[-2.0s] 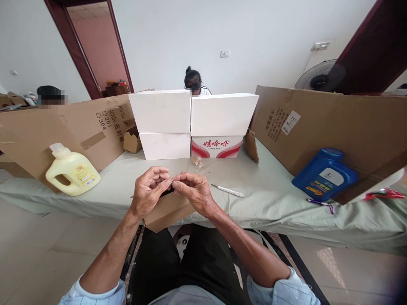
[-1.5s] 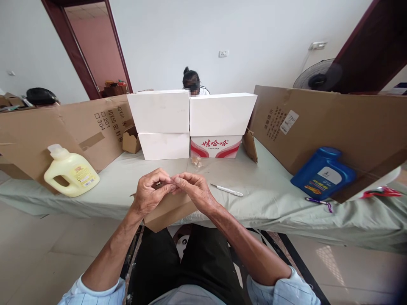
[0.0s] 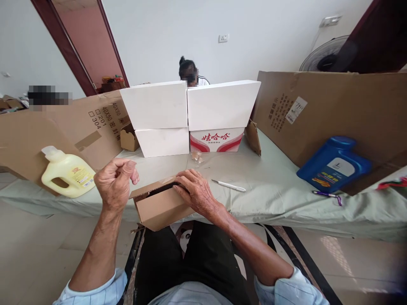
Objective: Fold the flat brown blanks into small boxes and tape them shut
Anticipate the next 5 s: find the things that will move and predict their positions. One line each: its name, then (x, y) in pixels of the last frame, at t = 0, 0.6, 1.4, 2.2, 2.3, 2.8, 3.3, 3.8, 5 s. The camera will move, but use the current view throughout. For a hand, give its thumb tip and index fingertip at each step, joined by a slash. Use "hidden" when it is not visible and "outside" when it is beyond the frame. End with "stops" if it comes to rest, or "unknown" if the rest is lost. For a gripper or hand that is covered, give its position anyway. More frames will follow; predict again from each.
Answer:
small brown cardboard box: (163, 204) (161, 206) (160, 205) (160, 207) (160, 206) (159, 203) (166, 205) (172, 203) (332, 77)
left hand: (135, 160)/(135, 166) (107, 133)/(111, 125) (143, 152)/(148, 154) (142, 194)/(146, 193) (142, 192)/(145, 193) (150, 204)/(151, 186) (154, 218)/(155, 195) (149, 220)/(145, 199) (151, 180)/(145, 189)
right hand: (174, 185)/(173, 185) (174, 187)/(173, 187) (175, 186)/(173, 186) (175, 187)/(172, 185) (176, 188)/(172, 186) (183, 207)/(179, 207) (187, 220)/(192, 221) (195, 208)/(196, 192) (313, 137)/(309, 151)

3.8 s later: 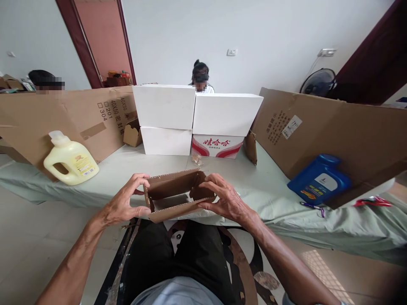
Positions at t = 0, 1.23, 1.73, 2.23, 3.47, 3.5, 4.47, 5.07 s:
small brown cardboard box: (178, 195) (330, 100) (270, 141) (256, 145) stops
small brown cardboard box: hidden hidden hidden hidden (129, 138) (129, 138) (127, 139) (157, 163)
left hand: (152, 211)/(149, 191) (153, 175)/(146, 184) unknown
right hand: (197, 204)/(198, 189) (306, 151)/(301, 163) (272, 152)/(270, 156) (257, 152)/(255, 152) (178, 164)/(176, 165) (178, 163)/(176, 163) (223, 192)/(224, 191) (220, 182)/(220, 180)

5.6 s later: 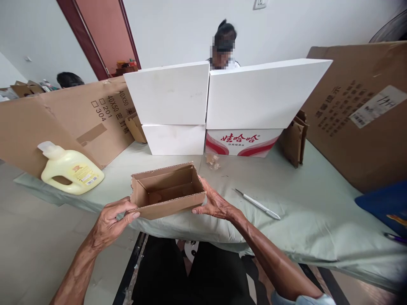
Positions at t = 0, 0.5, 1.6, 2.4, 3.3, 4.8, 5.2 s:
small brown cardboard box: (168, 191) (172, 187) (188, 208) (175, 211) (170, 211) (171, 214) (171, 217)
left hand: (136, 210)/(136, 215) (139, 202)/(139, 185) (159, 199)/(163, 194) (154, 194)/(161, 192) (154, 193)/(160, 191) (163, 191)/(166, 187) (173, 181)/(173, 185)

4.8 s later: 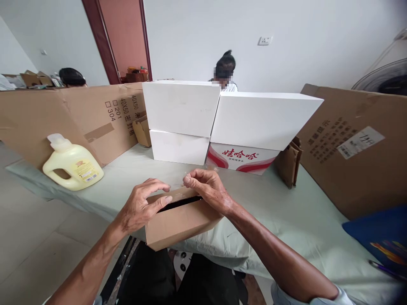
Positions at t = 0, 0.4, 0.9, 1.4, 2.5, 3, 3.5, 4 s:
left hand: (170, 195)/(172, 192) (181, 187)/(180, 191) (183, 192)/(182, 190) (182, 190)/(179, 189) (181, 185)/(179, 190) (184, 184)/(192, 182) (180, 177)/(181, 182) (188, 189)/(175, 193)
right hand: (182, 177)/(186, 187) (183, 185)/(185, 190) (183, 194)/(183, 196) (182, 191)/(184, 195) (183, 196)/(179, 197) (189, 178)/(190, 192) (188, 182)/(183, 192) (182, 186)/(185, 197)

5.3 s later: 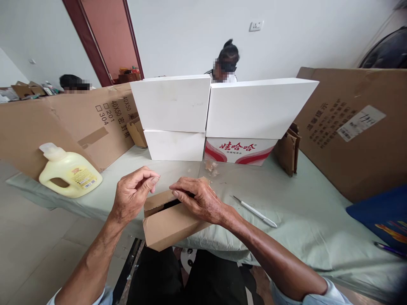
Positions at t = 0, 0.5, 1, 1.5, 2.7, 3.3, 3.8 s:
small brown cardboard box: (175, 219) (177, 216) (178, 215) (175, 217) (179, 224) (181, 232) (188, 229)
left hand: (155, 175)/(157, 182) (111, 161)/(114, 155) (146, 166)/(150, 164) (139, 171)/(141, 174) (163, 235)/(161, 196) (157, 254)/(162, 220) (157, 249)/(145, 209)
right hand: (173, 192)/(168, 194) (171, 204)/(168, 206) (175, 206)/(172, 205) (177, 206)/(173, 199) (193, 243)/(194, 251) (205, 245)/(216, 239) (219, 232)/(221, 196)

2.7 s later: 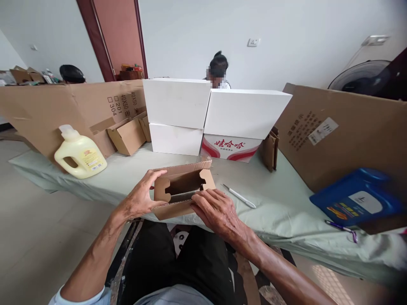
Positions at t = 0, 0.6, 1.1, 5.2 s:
small brown cardboard box: (183, 191) (185, 202) (190, 199) hidden
small brown cardboard box: (128, 136) (128, 136) (128, 136) (141, 142)
left hand: (169, 199)/(168, 172) (166, 211)/(168, 189) (164, 210)/(154, 182) (125, 156)/(118, 164)
right hand: (194, 202)/(194, 206) (201, 209)/(210, 203) (212, 197)/(216, 173) unknown

